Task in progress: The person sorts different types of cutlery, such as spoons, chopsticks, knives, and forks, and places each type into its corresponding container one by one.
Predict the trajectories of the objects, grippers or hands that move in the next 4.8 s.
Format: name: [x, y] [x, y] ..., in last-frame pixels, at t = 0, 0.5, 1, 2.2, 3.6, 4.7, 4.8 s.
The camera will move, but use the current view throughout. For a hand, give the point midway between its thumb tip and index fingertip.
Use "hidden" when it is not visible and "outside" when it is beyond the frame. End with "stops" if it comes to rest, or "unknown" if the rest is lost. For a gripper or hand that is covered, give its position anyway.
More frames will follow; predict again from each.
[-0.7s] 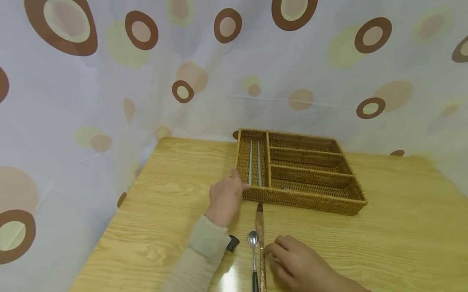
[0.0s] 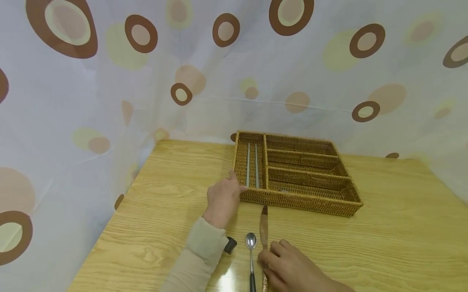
copper table knife: [265, 247] [272, 247] [272, 246] [275, 244] [300, 193] [305, 153] [306, 149]
right hand: [267, 262] [276, 261] [284, 261] [289, 260] [323, 208] [317, 156] [317, 155]

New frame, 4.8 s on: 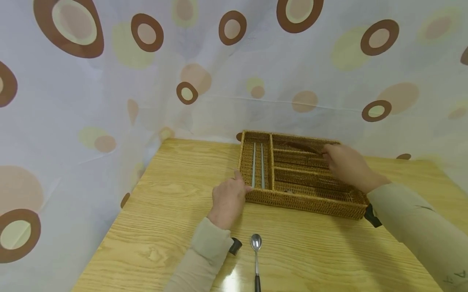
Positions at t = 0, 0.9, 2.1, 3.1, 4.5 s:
steel spoon with black handle: [257, 265] [257, 265] [257, 265] [257, 265] [270, 267]
right hand: [324, 156] [320, 152] [313, 155] [265, 248] [280, 282]

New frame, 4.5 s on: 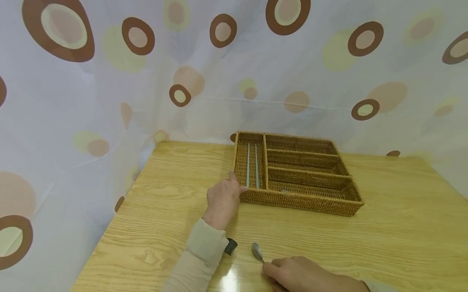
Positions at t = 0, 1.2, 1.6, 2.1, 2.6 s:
steel spoon with black handle: [266, 265] [311, 195] [308, 187] [300, 191] [299, 194]
right hand: [276, 279] [321, 198] [313, 188] [305, 188] [306, 189]

